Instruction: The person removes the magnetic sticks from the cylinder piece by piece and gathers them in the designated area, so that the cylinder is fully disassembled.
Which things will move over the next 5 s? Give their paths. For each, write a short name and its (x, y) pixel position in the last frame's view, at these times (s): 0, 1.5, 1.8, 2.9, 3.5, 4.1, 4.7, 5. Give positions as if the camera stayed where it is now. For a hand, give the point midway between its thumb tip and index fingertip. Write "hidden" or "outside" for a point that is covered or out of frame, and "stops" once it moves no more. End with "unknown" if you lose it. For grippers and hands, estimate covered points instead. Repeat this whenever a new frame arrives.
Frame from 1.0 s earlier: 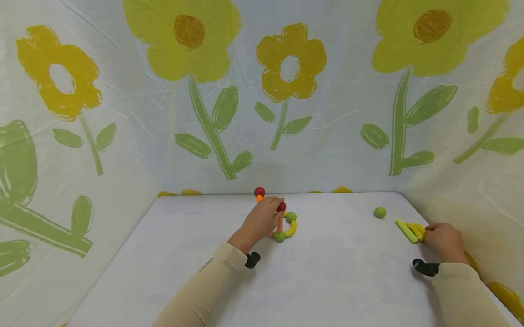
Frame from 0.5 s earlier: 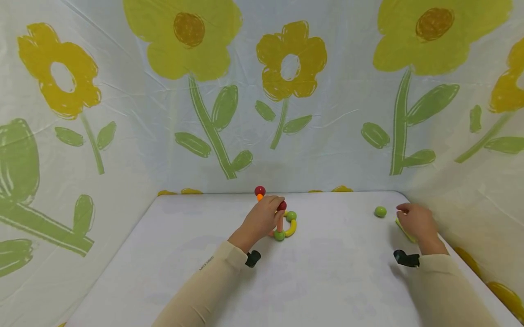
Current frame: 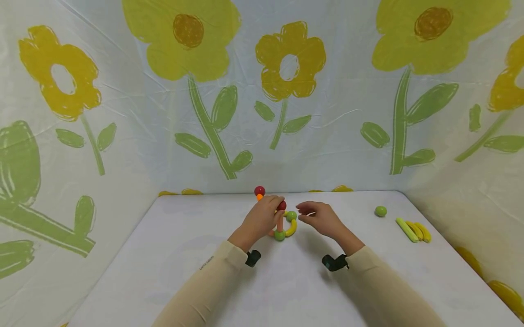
orange curved stick: (260, 197) (265, 205) (269, 207) (271, 209) (277, 209) (277, 208) hidden hidden
magnetic ring of green balls and curved sticks: (285, 225) (275, 224) (273, 224) (274, 224) stops
left hand: (286, 208) (264, 204) (262, 212) (257, 204) (281, 211) (281, 211) (277, 217) (273, 218)
right hand: (300, 214) (281, 218) (284, 215) (286, 206) stops

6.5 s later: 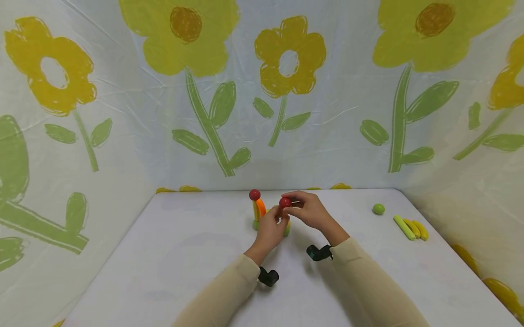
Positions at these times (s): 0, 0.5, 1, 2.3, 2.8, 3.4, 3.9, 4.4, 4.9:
red magnetic ball: (285, 203) (284, 201) (330, 190) hidden (361, 207) stops
pink straight stick: (285, 214) (284, 214) (283, 212) (285, 211) (285, 213) (285, 217) (286, 218) (331, 202) (380, 220)
left hand: (289, 212) (287, 212) (288, 212) (289, 213) (290, 214) (285, 229) stops
right hand: (284, 204) (285, 199) (332, 191) (346, 196) (286, 209) (284, 211) (286, 213) (330, 189) (377, 208)

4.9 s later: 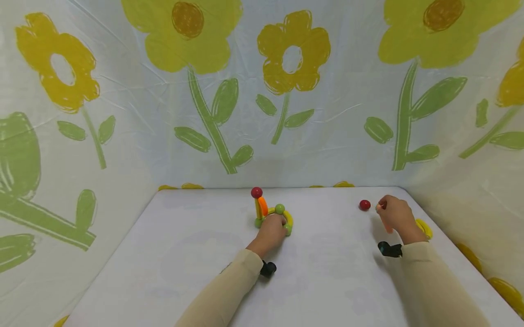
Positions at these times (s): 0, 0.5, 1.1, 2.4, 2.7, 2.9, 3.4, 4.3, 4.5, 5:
red magnetic ball: (256, 193) (256, 193) (256, 193) (259, 203) (266, 208) (276, 206) (280, 207) (269, 203) stops
orange curved stick: (263, 205) (263, 205) (263, 205) (269, 214) (276, 218) (283, 217) (285, 218) (282, 207) stops
pink straight stick: (385, 220) hidden hidden (403, 228) stops
yellow straight stick: (258, 209) (258, 209) (258, 209) (261, 219) (267, 224) (273, 223) (275, 224) (269, 220) stops
left hand: (288, 229) (290, 231) (289, 231) (260, 235) (268, 226) (274, 229) (276, 229) (272, 222) (272, 222) (272, 202)
right hand: (382, 207) (397, 220) (378, 214) (287, 218) (284, 218) (284, 217) (283, 216) (283, 209) stops

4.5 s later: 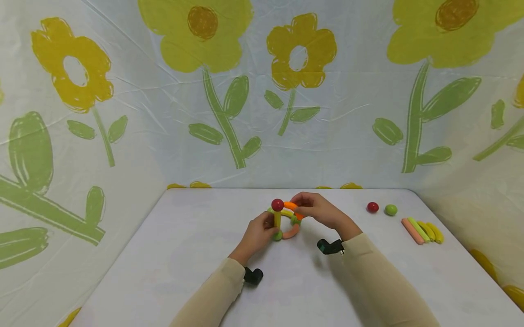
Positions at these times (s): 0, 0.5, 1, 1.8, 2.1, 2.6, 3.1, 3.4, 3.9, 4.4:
orange curved stick: (292, 207) (291, 207) (292, 206) (365, 204) (388, 222) (399, 226) (403, 229) stops
left hand: (279, 224) (280, 204) (280, 205) (281, 205) (281, 205) (281, 205) (281, 205) (281, 204) (280, 205) (281, 224)
right hand: (293, 209) (291, 210) (292, 209) (368, 208) (396, 227) (409, 230) unknown

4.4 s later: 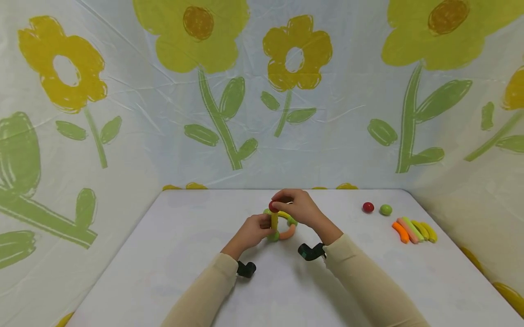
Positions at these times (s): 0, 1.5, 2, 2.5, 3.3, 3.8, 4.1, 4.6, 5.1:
red magnetic ball: (273, 206) (353, 193) (378, 210) (379, 213) (378, 212) (381, 215) stops
left hand: (278, 225) (282, 230) (282, 230) (282, 230) (282, 230) (282, 231) (283, 231) (284, 231) (283, 240)
right hand: (274, 204) (354, 195) (379, 213) (381, 215) (380, 213) (330, 206) (287, 216) (278, 220) (278, 226)

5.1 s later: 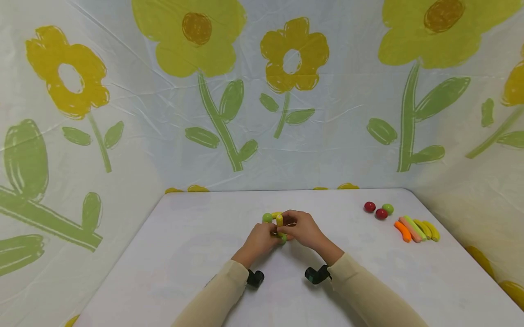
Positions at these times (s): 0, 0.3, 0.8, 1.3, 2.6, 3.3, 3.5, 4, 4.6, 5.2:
yellow straight stick: (280, 223) (283, 219) (333, 209) (376, 223) hidden (400, 237) stops
pink curved stick: (292, 233) (292, 233) (292, 233) (292, 233) (292, 233) (293, 234) (291, 235) (287, 239) (283, 241) (297, 239)
right hand: (278, 225) (284, 217) (333, 207) (381, 227) (390, 231) (299, 233) (290, 237) (286, 241) (284, 246) (298, 243)

